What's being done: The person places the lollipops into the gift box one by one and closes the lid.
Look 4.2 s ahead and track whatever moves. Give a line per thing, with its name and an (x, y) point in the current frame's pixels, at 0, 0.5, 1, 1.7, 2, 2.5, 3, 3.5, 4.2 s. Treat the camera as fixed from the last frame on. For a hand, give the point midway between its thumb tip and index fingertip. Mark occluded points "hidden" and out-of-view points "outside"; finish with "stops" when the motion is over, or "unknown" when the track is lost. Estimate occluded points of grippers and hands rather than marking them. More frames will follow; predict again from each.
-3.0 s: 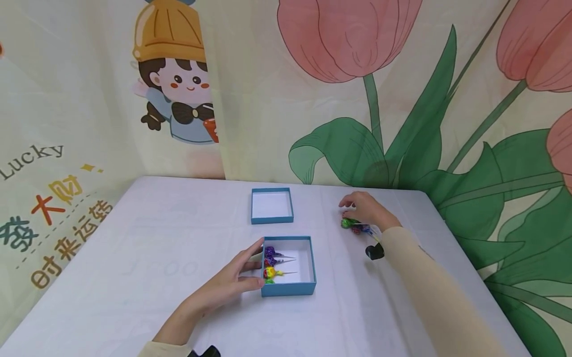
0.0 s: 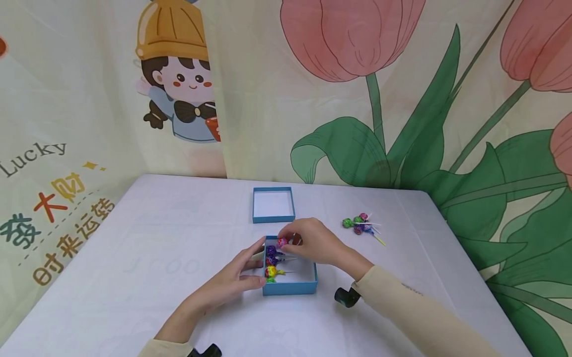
pink lollipop: (282, 243) (279, 249) (280, 252) stops
right hand: (266, 243) (262, 250) (263, 251) stops

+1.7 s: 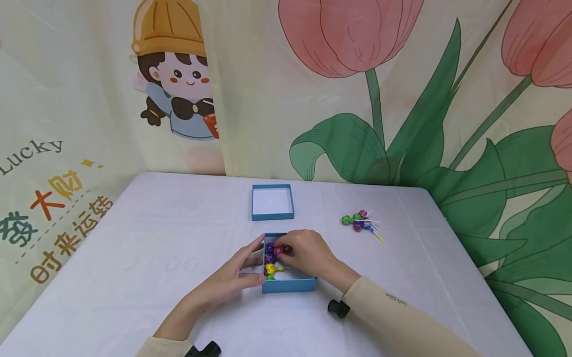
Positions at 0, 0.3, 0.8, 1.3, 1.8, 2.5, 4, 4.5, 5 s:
green lollipop: (347, 220) (347, 220) (347, 220) (347, 220) (347, 220) (347, 220) (346, 219) (344, 215) (322, 215)
right hand: (262, 249) (262, 249) (262, 250) (262, 252) (261, 253) (261, 253) (329, 220) (327, 217) (306, 219)

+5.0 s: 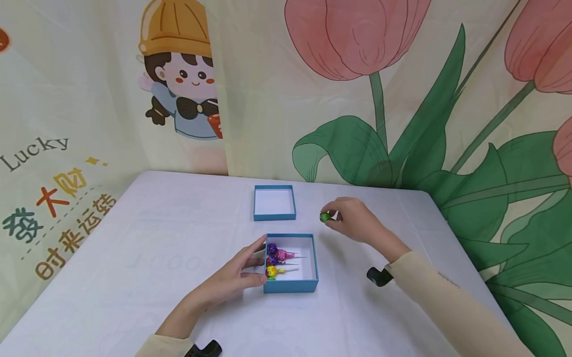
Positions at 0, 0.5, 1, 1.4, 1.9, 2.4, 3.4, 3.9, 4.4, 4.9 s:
green lollipop: (324, 216) (302, 229) (286, 242) (282, 250) (281, 258) (281, 260) (282, 263) stops
right hand: (308, 220) (285, 232) (270, 243) (265, 250) (265, 258) (266, 260) (265, 263) stops

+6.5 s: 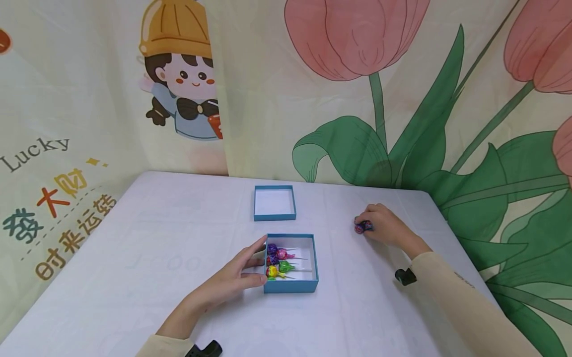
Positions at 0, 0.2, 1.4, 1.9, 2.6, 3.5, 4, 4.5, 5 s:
purple and red lollipop: (359, 228) (359, 228) (325, 227) (299, 239) (283, 255) (281, 270) (282, 273) stops
right hand: (344, 227) (344, 227) (310, 230) (285, 242) (270, 257) (269, 272) (268, 273) (268, 274) (272, 263)

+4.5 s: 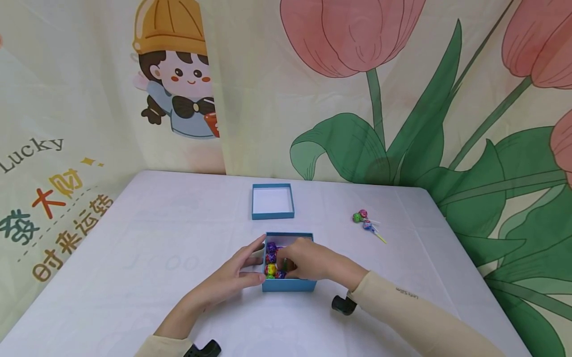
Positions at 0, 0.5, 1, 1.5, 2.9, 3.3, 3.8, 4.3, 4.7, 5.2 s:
pink lollipop: (363, 213) (363, 213) (363, 213) (364, 212) (359, 200) (336, 198) (302, 209) (287, 227) (284, 237) (283, 247)
right hand: (267, 272) (270, 262) (323, 209) (346, 207) (342, 202) (320, 199) (287, 211) (272, 228) (269, 239) (268, 248)

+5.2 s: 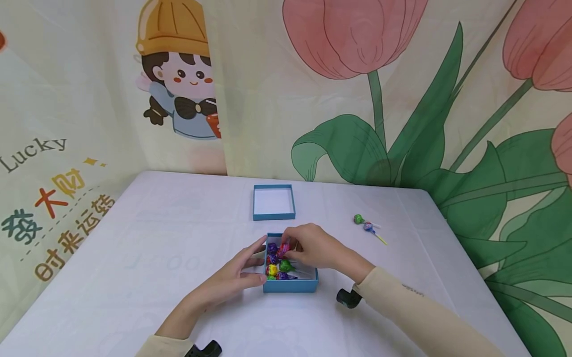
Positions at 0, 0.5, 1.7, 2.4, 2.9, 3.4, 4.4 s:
green lollipop: (358, 219) (358, 219) (358, 219) (358, 219) (358, 219) (359, 218) (338, 209)
right hand: (269, 249) (267, 252) (277, 242) (325, 212) (341, 214) (341, 219) (319, 213)

